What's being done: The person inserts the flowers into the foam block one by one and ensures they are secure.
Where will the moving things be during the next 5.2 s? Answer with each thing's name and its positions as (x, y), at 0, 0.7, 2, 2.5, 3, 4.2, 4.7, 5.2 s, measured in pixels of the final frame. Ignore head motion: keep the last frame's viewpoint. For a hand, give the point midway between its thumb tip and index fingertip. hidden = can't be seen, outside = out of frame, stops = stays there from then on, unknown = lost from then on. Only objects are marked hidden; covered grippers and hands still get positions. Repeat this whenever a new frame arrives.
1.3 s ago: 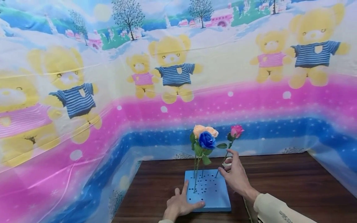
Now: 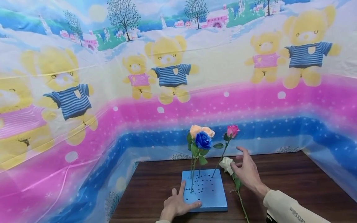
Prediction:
white rose with green stem: (226, 165) (226, 165) (229, 165) (228, 165) (228, 166) (239, 146) (249, 130) (250, 123)
right hand: (228, 152) (230, 166) (232, 193) unknown

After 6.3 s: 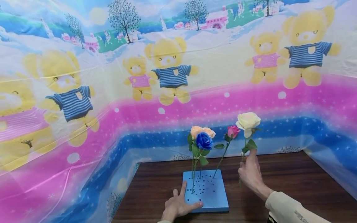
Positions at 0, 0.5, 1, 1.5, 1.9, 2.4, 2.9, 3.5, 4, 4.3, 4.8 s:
white rose with green stem: (248, 125) (236, 125) (229, 127) (223, 128) (224, 130) (223, 133) (222, 135) (221, 138) (229, 140) (231, 139) (240, 141)
right hand: (239, 151) (228, 153) (220, 153) (215, 155) (214, 155) (212, 157) (212, 159) (211, 161) (212, 168) (213, 167) (214, 166)

